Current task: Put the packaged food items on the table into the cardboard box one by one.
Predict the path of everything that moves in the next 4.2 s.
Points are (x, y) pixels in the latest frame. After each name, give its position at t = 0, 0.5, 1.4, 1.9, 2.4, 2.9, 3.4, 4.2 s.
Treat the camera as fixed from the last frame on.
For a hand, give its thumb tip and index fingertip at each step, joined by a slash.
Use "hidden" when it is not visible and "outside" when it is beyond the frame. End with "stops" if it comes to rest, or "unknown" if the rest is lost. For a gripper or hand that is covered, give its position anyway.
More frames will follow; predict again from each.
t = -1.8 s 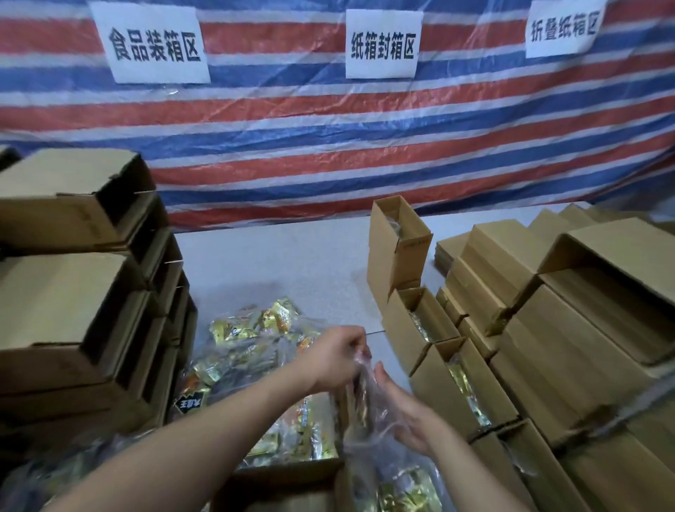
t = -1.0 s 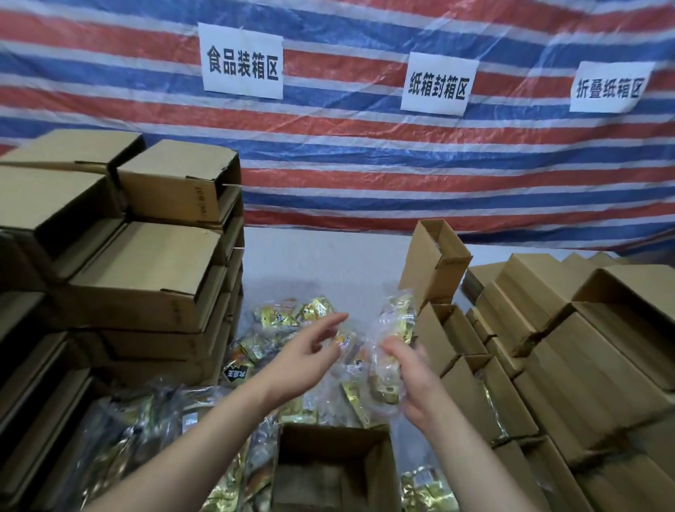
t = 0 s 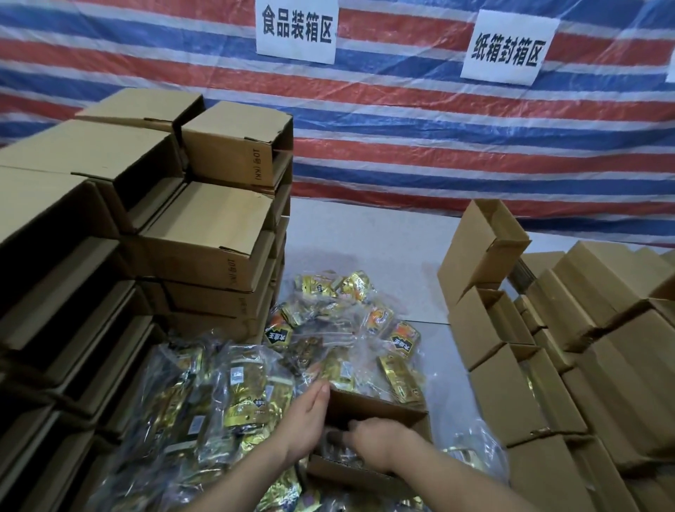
clear bag of gold snack packets: (340, 448) (340, 451) (363, 444) stops
clear bag of gold snack packets: (472, 454) (472, 454) (472, 454) (472, 454) (489, 449) (502, 445) (524, 332) (414, 399)
left hand: (327, 383)/(339, 392) (328, 386)/(339, 400) (336, 388)/(346, 402) (433, 363)/(430, 373) (477, 475)/(469, 438) (515, 459)/(484, 429) (543, 352)/(513, 312) (398, 319)/(393, 296)
right hand: (355, 452)/(333, 435) (353, 458)/(363, 468) (368, 414)/(369, 434) (452, 378)/(438, 383) (520, 403)/(509, 411) (553, 409)/(539, 407) (520, 325)/(473, 323) (410, 381)/(364, 375)

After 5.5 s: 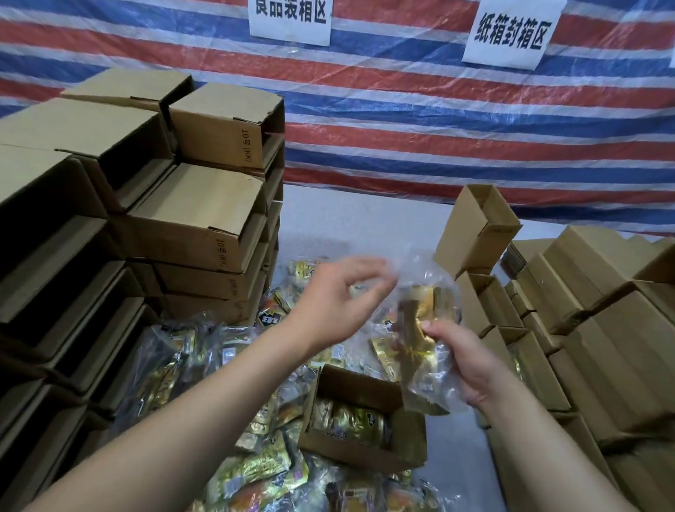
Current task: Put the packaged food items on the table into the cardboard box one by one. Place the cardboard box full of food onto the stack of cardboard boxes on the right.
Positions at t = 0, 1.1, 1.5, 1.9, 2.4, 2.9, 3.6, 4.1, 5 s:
small open cardboard box: (364, 419) (361, 416) (362, 417) (361, 418) (362, 418) (362, 418) (427, 338) (526, 282) (522, 267)
clear bag of gold snack packets: (426, 338) (330, 420) (330, 417) (332, 414) (341, 411) (538, 264) stops
left hand: (393, 278)/(394, 280) (326, 383)/(328, 363) (323, 384)/(328, 365) (322, 384)/(323, 362) (322, 385)/(324, 362) (322, 383)/(322, 359) (406, 300)/(390, 295) (516, 290)/(514, 304) (523, 278)/(532, 284)
right hand: (411, 336)/(394, 317) (336, 430)/(327, 404) (334, 419)/(348, 440) (338, 410)/(346, 430) (320, 419)/(316, 443) (386, 374)/(380, 351) (458, 330)/(456, 334) (560, 295)/(560, 290) (566, 271)/(561, 260)

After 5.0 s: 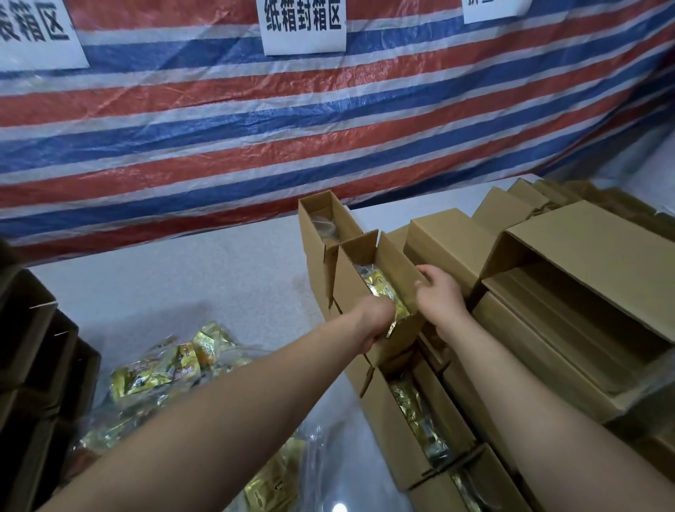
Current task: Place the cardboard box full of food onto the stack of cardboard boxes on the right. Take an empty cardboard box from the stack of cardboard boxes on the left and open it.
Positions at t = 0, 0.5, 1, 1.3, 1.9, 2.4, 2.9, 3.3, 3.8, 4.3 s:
right hand: (420, 280)/(414, 267) (418, 282)/(413, 269) (413, 278)/(414, 272) (408, 267)/(414, 259) (210, 328)/(201, 325) outside outside unknown

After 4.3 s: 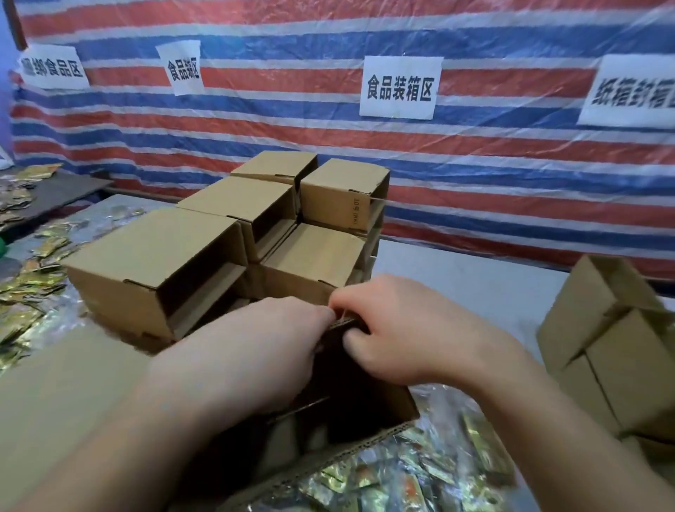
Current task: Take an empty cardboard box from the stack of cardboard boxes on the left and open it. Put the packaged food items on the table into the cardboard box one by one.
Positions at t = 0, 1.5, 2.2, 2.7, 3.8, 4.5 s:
small open cardboard box: (311, 412) (435, 508) (455, 499) (455, 499) outside (446, 510)
clear bag of gold snack packets: (485, 449) (485, 449) (485, 449) (511, 428) (446, 465) outside
left hand: (273, 371)/(286, 369) (420, 450)/(414, 447) (490, 443)/(528, 437) (501, 440)/(510, 410) (419, 453)/(428, 455) (411, 441)/(417, 451)
right hand: (343, 328)/(340, 336) (481, 481)/(475, 460) (548, 450)/(536, 455) (544, 434)/(546, 430) (452, 492)/(431, 454) (403, 507)/(404, 479)

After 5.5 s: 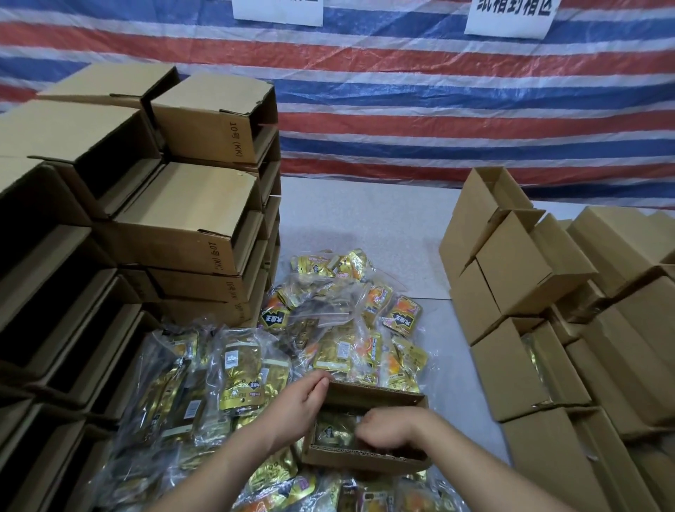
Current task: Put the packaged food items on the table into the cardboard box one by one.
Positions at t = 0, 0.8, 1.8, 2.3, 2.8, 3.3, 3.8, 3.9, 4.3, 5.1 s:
clear bag of gold snack packets: (337, 431) (360, 433) (360, 433) (360, 433) (360, 433) (360, 433) (360, 433) (360, 433) hidden hidden
clear bag of gold snack packets: (406, 359) (406, 359) (413, 355) (427, 304) (414, 262) (435, 261) (424, 276) (431, 285) (374, 412) (341, 428)
left hand: (328, 377)/(337, 384) (329, 372)/(338, 378) (396, 390)/(412, 372) (435, 325)/(431, 310) (412, 232)/(418, 247) (400, 261)/(407, 247) (392, 305)/(385, 290) (363, 320)/(367, 321) (327, 373)/(336, 372) (330, 377)/(339, 390)
right hand: (358, 428)/(362, 451) (396, 355)/(402, 386) (450, 340)/(440, 359) (475, 318)/(456, 323) (396, 281)/(411, 249) (436, 251)/(410, 256) (404, 271)/(407, 267) (408, 294)/(420, 269) (387, 444)/(375, 381) (350, 439)/(348, 409)

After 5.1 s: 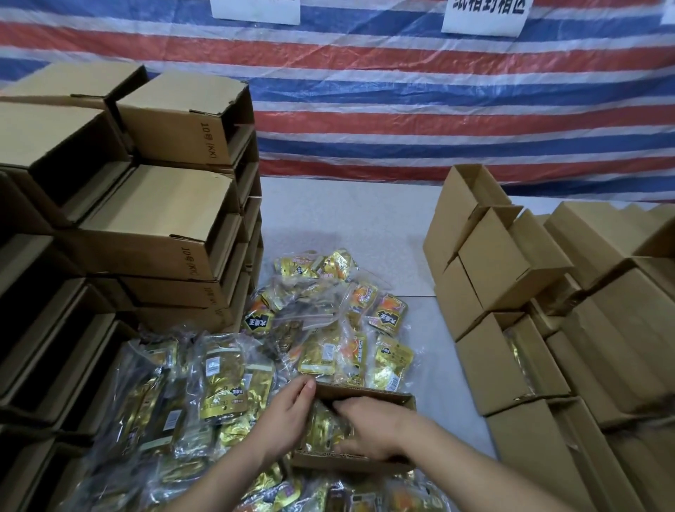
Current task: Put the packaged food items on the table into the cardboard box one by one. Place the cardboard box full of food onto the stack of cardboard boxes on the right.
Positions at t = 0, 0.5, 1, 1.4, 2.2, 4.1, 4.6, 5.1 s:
small open cardboard box: (353, 428) (357, 428) (355, 427) (355, 427) (408, 314) (558, 327) (566, 332) (557, 331)
clear bag of gold snack packets: (327, 431) (330, 429) (323, 432) (568, 302) stops
left hand: (314, 381)/(323, 392) (316, 382)/(328, 394) (313, 381)/(325, 396) (314, 379)/(327, 388) (430, 309)/(378, 300) (580, 316)/(542, 322) (507, 321)/(517, 325) unknown
right hand: (335, 442)/(333, 412) (344, 427)/(353, 433) (322, 418)/(335, 444) (371, 409)/(367, 391) (450, 317)/(459, 329) (617, 328)/(625, 317) (551, 334)/(562, 333) (556, 326)/(564, 317)

